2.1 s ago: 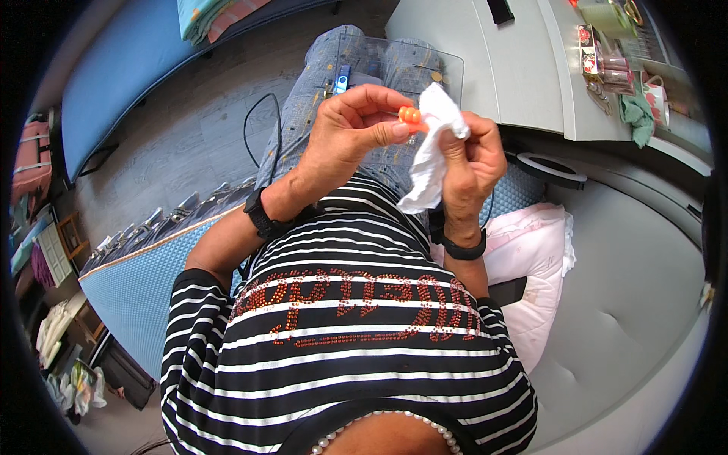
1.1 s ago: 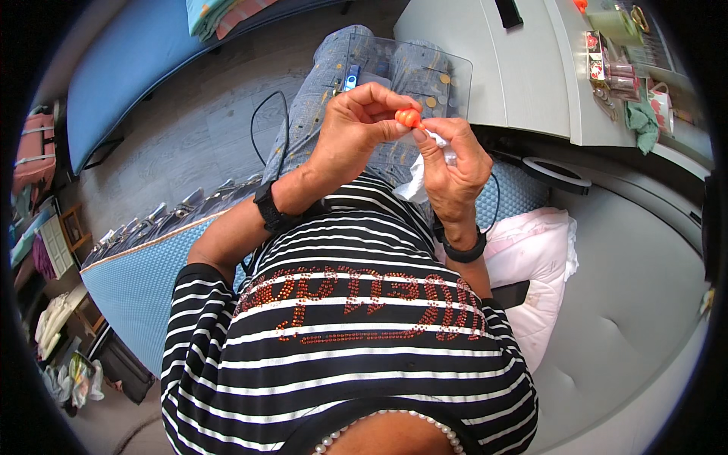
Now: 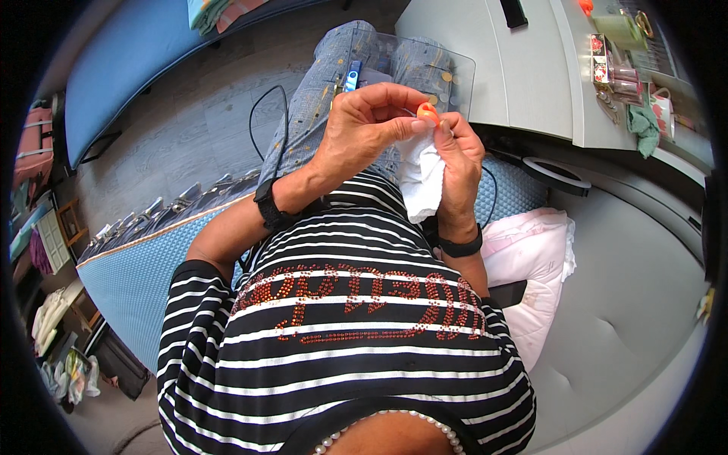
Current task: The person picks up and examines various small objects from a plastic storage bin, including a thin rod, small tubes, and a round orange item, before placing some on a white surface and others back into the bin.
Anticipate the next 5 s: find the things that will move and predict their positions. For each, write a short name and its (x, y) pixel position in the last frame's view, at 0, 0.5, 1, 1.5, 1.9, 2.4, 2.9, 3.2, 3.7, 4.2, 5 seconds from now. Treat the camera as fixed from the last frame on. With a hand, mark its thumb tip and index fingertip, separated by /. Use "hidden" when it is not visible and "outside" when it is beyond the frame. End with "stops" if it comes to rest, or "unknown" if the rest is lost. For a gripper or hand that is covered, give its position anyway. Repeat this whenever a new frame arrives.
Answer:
small orange gourd ornament: (428, 114) (432, 111) (464, 87) outside outside stops
white wiping cloth: (421, 175) (430, 177) (452, 166) (481, 154) (470, 166) (458, 159) (434, 175) (416, 173) (380, 148) (402, 127) (426, 131)
blue USB drive with tag: (353, 76) (353, 76) (353, 76) (353, 76) (353, 76) (353, 76) (353, 76) (353, 76) (353, 76) (356, 82) (379, 81)
left hand: (421, 127)/(425, 103) (425, 130)/(431, 101) (463, 85)/(463, 75) outside outside outside outside (283, 440)/outside (344, 162)/(354, 155) (343, 169)/(354, 159) (364, 121)/(374, 76)
right hand: (443, 122)/(428, 128) (449, 115)/(431, 124) (477, 102)/(453, 108) (511, 103)/(495, 113) (491, 113)/(476, 124) (472, 109)/(462, 127) (429, 126)/(431, 125) (401, 118)/(403, 115) (359, 104)/(367, 103) (379, 93)/(386, 89) (398, 79)/(402, 90)

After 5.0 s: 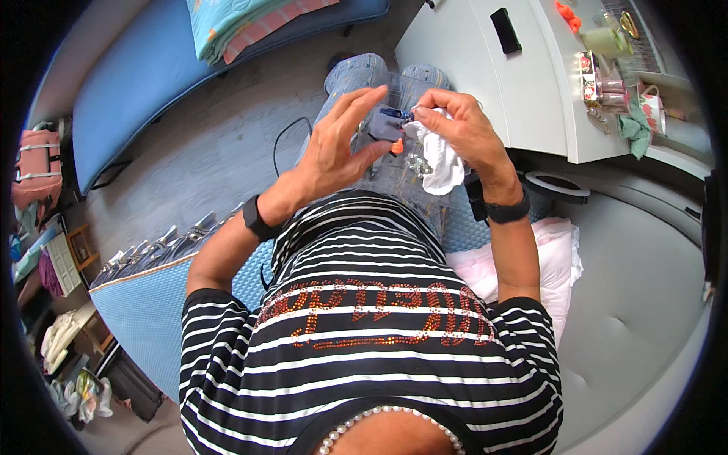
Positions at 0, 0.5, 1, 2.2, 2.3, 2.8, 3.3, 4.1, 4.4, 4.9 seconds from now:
white wiping cloth: (439, 159) (490, 139) (488, 21) (402, 176) (409, 170) (443, 144) (486, 151) (507, 153) (507, 168) (425, 171)
blue USB drive with tag: (394, 115) (467, 42) outside hidden hidden hidden hidden outside stops
thin black rod-like clip: (379, 139) (379, 139) (379, 139) (379, 139) (386, 132) (423, 99) (505, 82) (573, 48) (580, 50) (580, 50)
left hand: (382, 153)/(390, 111) (451, 63)/(452, 46) outside (357, 138)/(372, 102) (354, 138)/(370, 101) (385, 128)/(389, 112) (488, 103)/(482, 95) (560, 49)/(556, 38) (529, 62)/(538, 48) (355, 115)/(369, 76)
right hand: (411, 112)/(414, 122) (508, 75)/(484, 60) outside (385, 130)/(387, 134) (373, 136)/(375, 139) (423, 102)/(419, 103) (502, 93)/(490, 85) (530, 101)/(536, 74) (518, 106)/(515, 92) (410, 128)/(407, 122)

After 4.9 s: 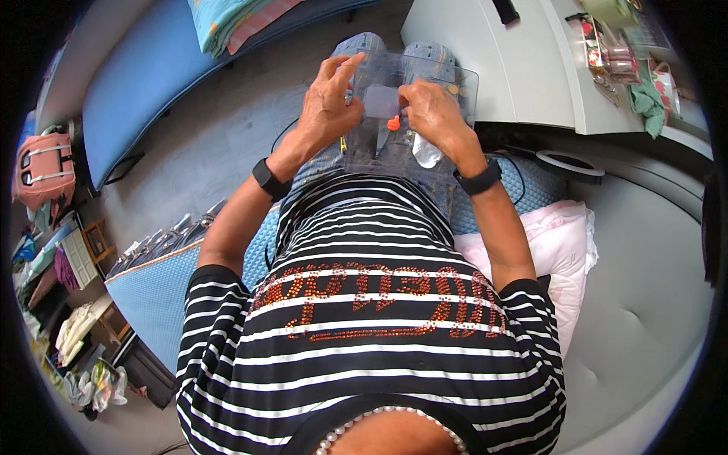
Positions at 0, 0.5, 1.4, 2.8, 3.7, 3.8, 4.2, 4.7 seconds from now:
white wiping cloth: (427, 150) (422, 144) (416, 135) (458, 124) (443, 129) (444, 132) (447, 135) (493, 151)
small translucent plastic sheets: (381, 101) (374, 105) (381, 107) (397, 75) (395, 74) (391, 74) (407, 83) (503, 69)
left hand: (352, 95)/(362, 55) (355, 104)/(352, 65) (359, 105)/(351, 73) (382, 83)/(391, 65) (385, 88)/(373, 50) (385, 89)/(372, 51) (398, 96)/(397, 54) (476, 80)/(500, 35)
right hand: (409, 107)/(406, 101) (384, 104)/(385, 85) (388, 108)/(394, 94) (460, 62)/(455, 56) (451, 84)/(450, 78) (454, 82)/(452, 76) (441, 73)/(436, 58) (508, 90)/(519, 70)

